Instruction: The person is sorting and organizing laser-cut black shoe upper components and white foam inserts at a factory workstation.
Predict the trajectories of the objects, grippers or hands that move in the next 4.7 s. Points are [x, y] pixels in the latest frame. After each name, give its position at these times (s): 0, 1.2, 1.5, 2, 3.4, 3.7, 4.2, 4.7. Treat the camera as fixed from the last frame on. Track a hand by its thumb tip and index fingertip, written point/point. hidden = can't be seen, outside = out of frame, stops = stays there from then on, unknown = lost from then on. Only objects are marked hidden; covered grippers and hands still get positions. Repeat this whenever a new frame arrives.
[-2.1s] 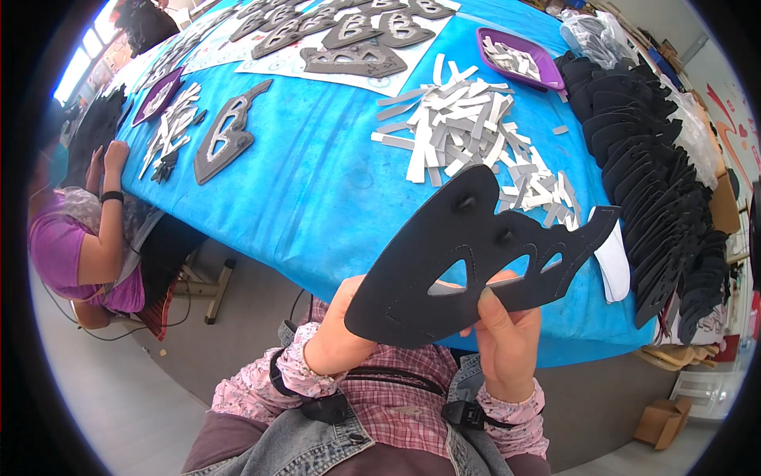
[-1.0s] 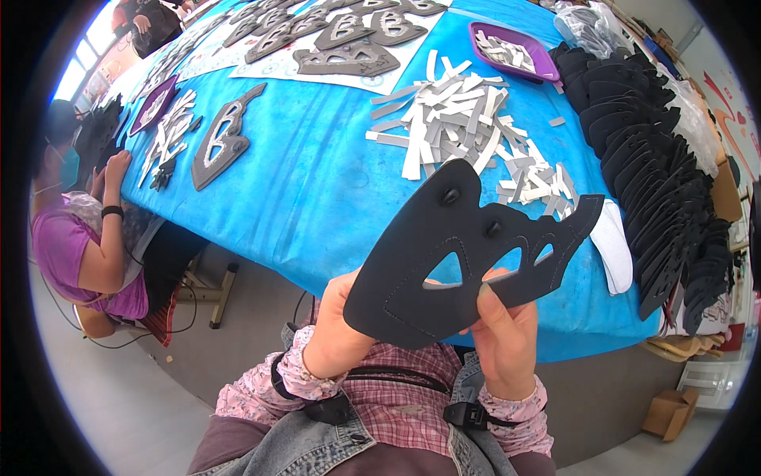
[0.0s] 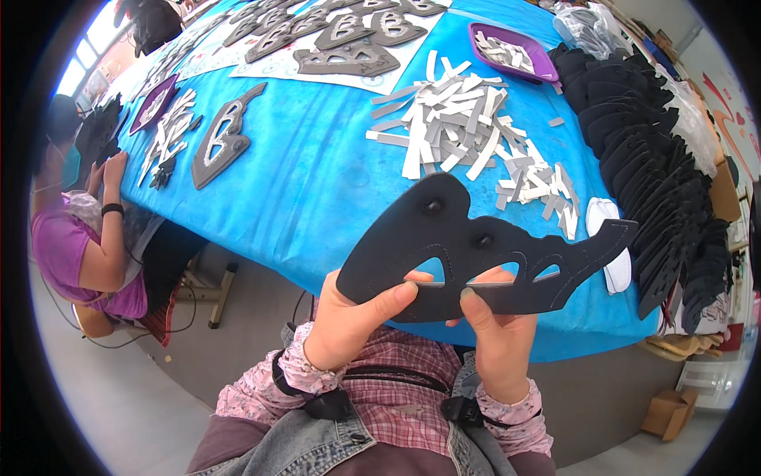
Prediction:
black shoe upper with cutouts: [466, 258] [453, 290] [460, 293] [469, 265] [467, 235] stops
white foam insert: [609, 244] [607, 238] [607, 238] [628, 245] [465, 260] [466, 258] [461, 253] [472, 257]
left hand: [411, 290]/[418, 264] [410, 302]/[391, 216] [418, 332]/[444, 277] [439, 306]/[431, 231] [411, 285]/[422, 250] [412, 282]/[422, 248] [410, 278]/[418, 246] [447, 318]/[455, 248]
right hand: [463, 297]/[464, 288] [608, 267]/[629, 244] [606, 270]/[630, 244] [618, 268]/[628, 260] [508, 300]/[521, 272] [509, 298]/[518, 268] [478, 310]/[489, 268] [450, 317]/[475, 265]

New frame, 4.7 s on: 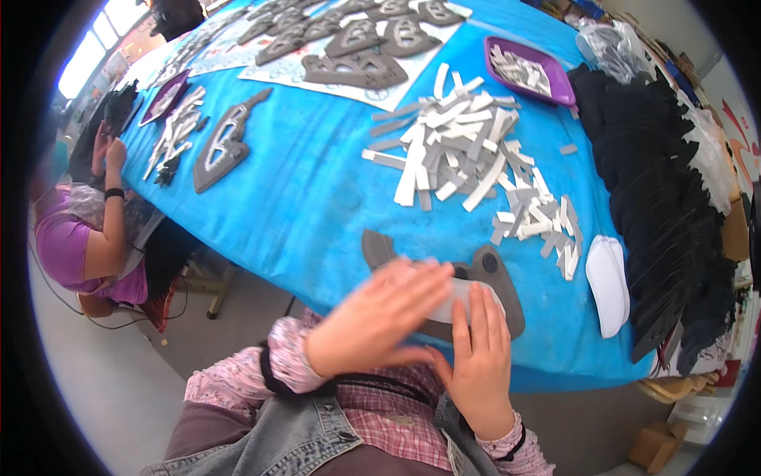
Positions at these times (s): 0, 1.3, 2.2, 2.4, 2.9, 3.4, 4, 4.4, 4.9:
black shoe upper with cutouts: [226, 140] [226, 140] [226, 140] [228, 138] [225, 132] [224, 132] [215, 121] [361, 162] [353, 162]
short gray strip: hidden hidden hidden hidden [570, 266] [569, 266] [584, 282] [559, 279] [565, 296]
left hand: [426, 350]/[442, 282] [359, 314]/[368, 275] [230, 181]/[202, 150] [225, 172]/[194, 146] [199, 179]/[187, 143] [199, 176]/[190, 149] [220, 198]/[218, 176] [288, 223]/[292, 198] [279, 244]/[280, 205]
right hand: [431, 347]/[462, 300] [640, 333]/[657, 335] [649, 325]/[674, 324] [641, 332]/[668, 326] [563, 277]/[574, 269] [571, 275]/[575, 273] [585, 295]/[587, 287] [564, 291]/[568, 292] [563, 307]/[563, 301]

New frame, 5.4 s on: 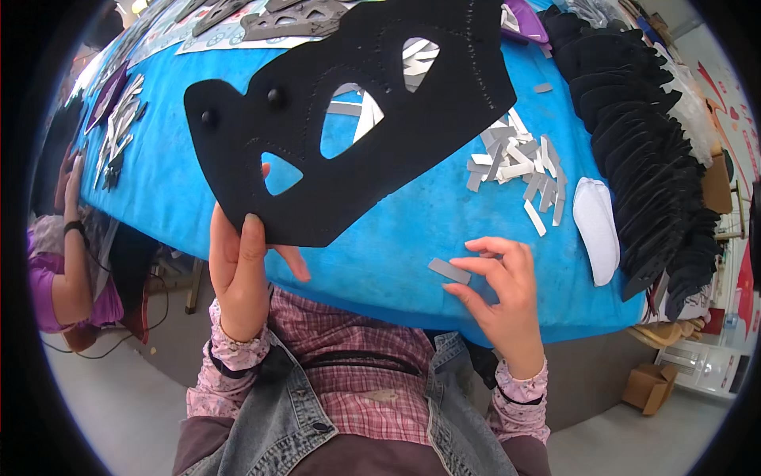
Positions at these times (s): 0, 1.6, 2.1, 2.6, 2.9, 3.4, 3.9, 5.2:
black shoe upper with cutouts: [351, 125] [407, 238] [405, 232] [405, 230] [404, 229] [589, 173] [561, 171] [556, 170]
short gray strip: [449, 270] [463, 270] [459, 270] [457, 270] [455, 269] [586, 235] [577, 233] hidden
left hand: [248, 217]/[253, 170] [371, 270]/[366, 260] [369, 261]/[360, 267] [368, 259]/[362, 262] [365, 261]/[360, 263] [399, 208]/[413, 173] [433, 146]/[423, 133] [410, 286]/[445, 265]
right hand: [456, 282]/[464, 262] [480, 278]/[486, 272] [476, 280]/[483, 274] [473, 279]/[482, 276] [473, 277]/[485, 278] [588, 245]/[570, 240] [583, 242]/[567, 236] [581, 242]/[570, 237]

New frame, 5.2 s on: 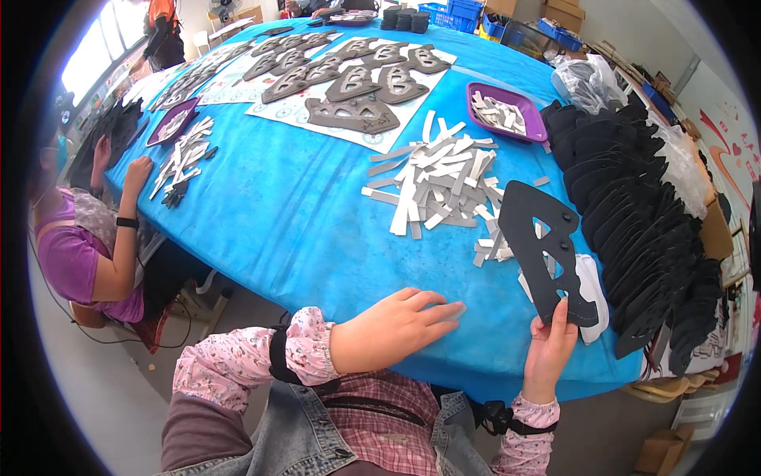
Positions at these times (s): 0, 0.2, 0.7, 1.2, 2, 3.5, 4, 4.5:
black shoe upper with cutouts: [545, 248] [544, 247] [543, 249] [538, 251] [439, 313] [445, 310] [444, 311] [471, 299]
short gray strip: hidden hidden hidden hidden [488, 334] [491, 333] [488, 330] [530, 320]
long gray strip: hidden hidden [441, 326] [443, 322] [443, 325] [443, 325] [450, 324] [485, 324]
left hand: [423, 338]/[452, 322] [425, 340]/[459, 323] [409, 324]/[437, 302] [411, 327]/[433, 303] [365, 321]/[366, 259] [373, 320]/[375, 263] [372, 323]/[374, 266] [396, 319]/[383, 258]
right hand: [566, 303]/[557, 300] [566, 304]/[556, 299] [570, 303]/[555, 300] [568, 308]/[556, 304] [491, 337]/[498, 337] [492, 337]/[502, 335] [489, 337]/[502, 335] [491, 334]/[499, 326]

